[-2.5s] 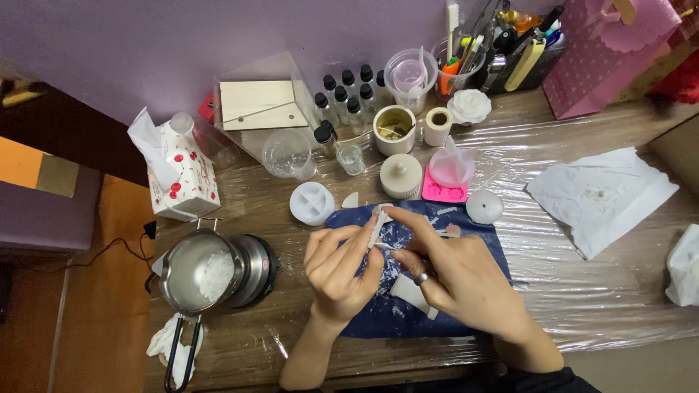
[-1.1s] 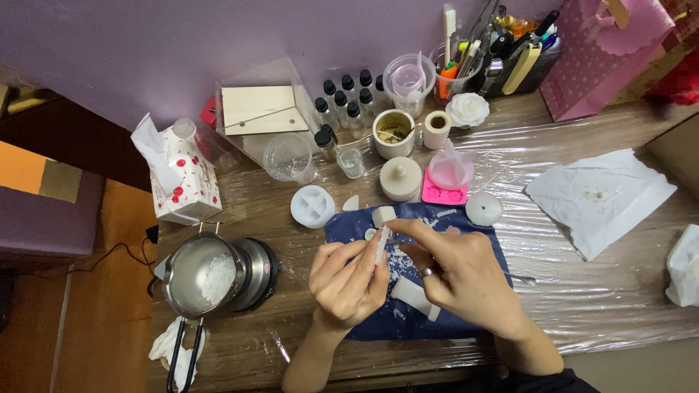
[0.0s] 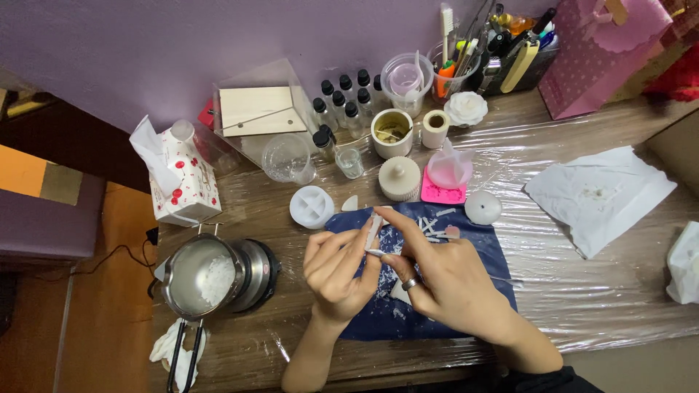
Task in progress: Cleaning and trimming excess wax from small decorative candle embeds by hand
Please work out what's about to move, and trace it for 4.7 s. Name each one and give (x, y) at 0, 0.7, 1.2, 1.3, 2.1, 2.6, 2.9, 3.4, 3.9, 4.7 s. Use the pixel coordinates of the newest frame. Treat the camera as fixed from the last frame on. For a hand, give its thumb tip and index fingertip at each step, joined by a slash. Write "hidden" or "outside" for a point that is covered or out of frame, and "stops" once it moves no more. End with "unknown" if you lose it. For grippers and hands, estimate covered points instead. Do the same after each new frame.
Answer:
small white wax piece: (372, 231) (374, 242) (371, 238) (367, 233) (378, 242) (375, 236) (374, 232) (380, 240) (383, 244) (375, 236)
thin metal sculpting tool: (443, 267) (452, 263) (450, 252) (450, 258) (457, 264) (455, 255) (448, 265) (461, 266) (463, 263) (460, 251)
left hand: (373, 246)/(371, 221) (374, 245)/(372, 229) (370, 245)/(373, 233) (367, 243)/(373, 224) (376, 251)/(376, 231) (373, 246)/(380, 232) (374, 251)/(372, 222) (379, 251)/(378, 230) stops
right hand: (392, 259)/(382, 210) (428, 276)/(380, 220) (433, 269)/(383, 215) (398, 249)/(383, 206) (420, 266)/(381, 220) (437, 267)/(386, 213) (398, 256)/(382, 205) (424, 271)/(385, 215) (435, 279)/(385, 220) (439, 261)/(393, 202)

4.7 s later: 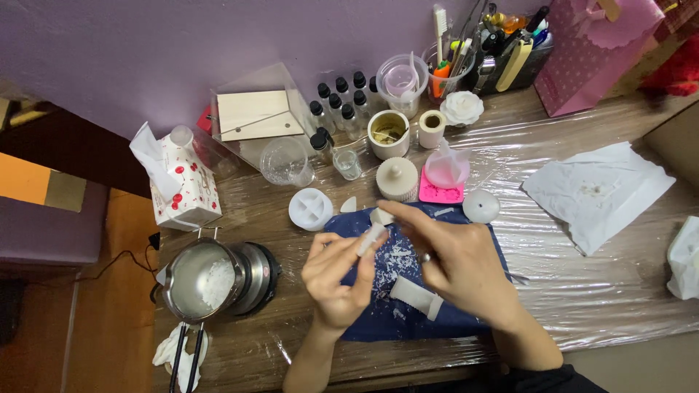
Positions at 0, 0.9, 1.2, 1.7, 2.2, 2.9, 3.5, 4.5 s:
small white wax piece: (370, 239) (375, 249) (376, 249) (379, 250) (379, 252) (359, 244) (368, 256) (378, 280)
thin metal sculpting tool: (454, 253) (456, 268) (457, 265) (458, 261) (461, 258) (455, 260) (449, 263) hidden
left hand: (369, 248)/(377, 233) (373, 254)/(374, 236) (376, 254)/(375, 236) (375, 254)/(376, 237) (379, 255)/(378, 238) (354, 250)/(366, 247) (362, 256)/(373, 259) (370, 274)/(379, 291)
right hand: (435, 263)/(388, 205) (425, 275)/(381, 226) (430, 283)/(381, 227) (428, 275)/(381, 227) (431, 273)/(383, 227) (404, 263)/(380, 232) (396, 271)/(380, 259) (427, 286)/(361, 260)

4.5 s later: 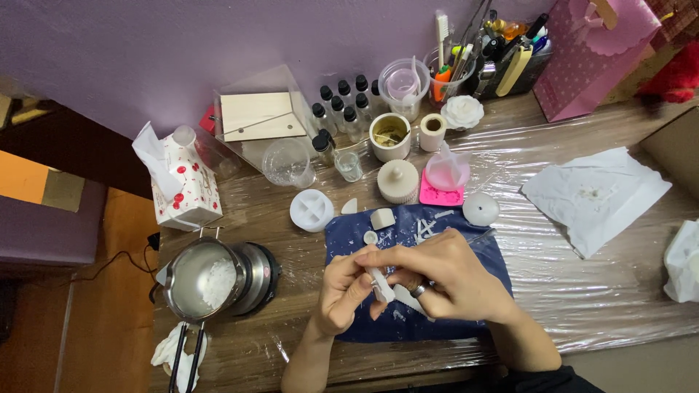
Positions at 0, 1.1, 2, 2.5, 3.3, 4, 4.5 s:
small white wax piece: (379, 283) (391, 292) (401, 243) (372, 229) (380, 231) (384, 237) (389, 242)
thin metal sculpting tool: hidden hidden (477, 219) (461, 246) (461, 266) (467, 271) (475, 277)
left hand: (371, 277)/(380, 294) (381, 285)/(388, 290) (403, 243)/(406, 244) (377, 230)/(377, 226) (375, 244)/(379, 225) (378, 254)/(382, 234) (384, 257)/(384, 239)
right hand: (428, 290)/(363, 263) (420, 281)/(376, 274) (425, 206)/(414, 192) (406, 247)/(388, 224) (403, 259)/(395, 210) (409, 259)/(395, 217) (420, 264)/(398, 222)

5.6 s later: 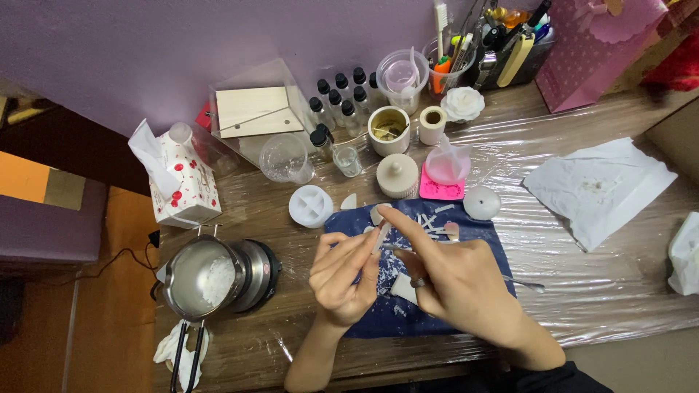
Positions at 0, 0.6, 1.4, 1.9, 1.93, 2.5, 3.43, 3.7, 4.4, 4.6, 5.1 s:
small white wax piece: (380, 238) (384, 236) (386, 244) (378, 233) (378, 233) (382, 238) (379, 234) (364, 233) (378, 230) (380, 231) (384, 236)
left hand: (376, 250)/(377, 234) (378, 251)/(381, 233) (385, 258)/(383, 240) (373, 248)/(375, 229) (374, 249)/(375, 230) (377, 253)/(378, 233) (370, 249)/(376, 230) (354, 243)/(361, 225) (370, 246)/(374, 227) (374, 249)/(376, 228) (380, 254)/(380, 235)
right hand: (413, 255)/(388, 212) (415, 259)/(389, 208) (440, 259)/(389, 217) (400, 258)/(386, 203) (402, 258)/(386, 203) (416, 260)/(385, 212) (435, 262)/(383, 206) (409, 244)/(396, 194) (398, 255)/(388, 209) (407, 258)/(391, 211) (419, 257)/(391, 217)

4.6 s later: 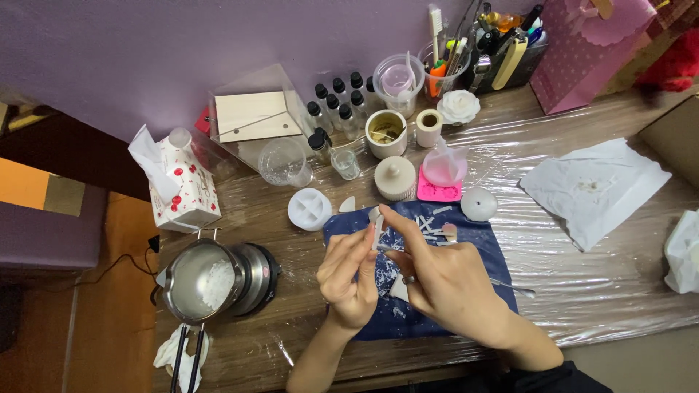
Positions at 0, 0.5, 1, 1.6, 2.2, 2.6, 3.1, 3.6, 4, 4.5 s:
thin metal sculpting tool: (455, 269) (460, 266) (458, 268) (459, 274) (461, 269) (464, 265) (463, 255) (447, 268) (454, 269) (458, 266)
right hand: (404, 257)/(387, 211) (415, 256)/(387, 217) (410, 262)/(386, 208) (413, 269)/(388, 212) (412, 265)/(386, 217) (430, 270)/(389, 219) (426, 250)/(387, 212) (397, 256)/(385, 203) (404, 262)/(391, 203) (404, 257)/(384, 212)

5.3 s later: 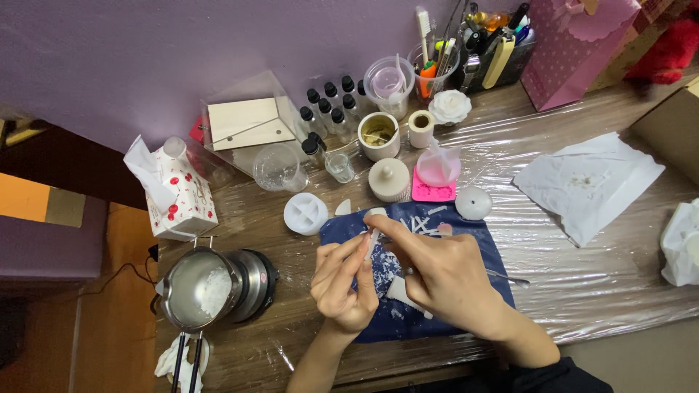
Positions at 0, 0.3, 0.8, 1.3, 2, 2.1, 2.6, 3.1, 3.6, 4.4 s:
small white wax piece: (371, 245) (371, 241) (348, 234) (366, 236) (368, 240) (368, 241) (371, 243) (377, 248) (356, 234) (356, 237)
thin metal sculpting tool: (452, 259) (451, 257) (450, 260) (443, 272) (448, 269) (448, 268) (449, 266) (449, 259) (448, 263) (439, 266)
left hand: (364, 257)/(367, 241) (364, 256)/(367, 242) (337, 247)/(341, 229) (360, 252)/(364, 232) (364, 256)/(364, 240) (365, 258)/(364, 240) (365, 260)/(367, 242) (377, 264)/(373, 246) (352, 239)/(354, 226) (349, 249)/(350, 226)
right hand: (424, 268)/(373, 218) (421, 260)/(371, 214) (395, 246)/(378, 199) (389, 261)/(376, 209) (395, 261)/(373, 219) (397, 260)/(373, 220) (416, 276)/(374, 223) (420, 260)/(377, 224) (419, 269)/(367, 213) (388, 263)/(369, 213)

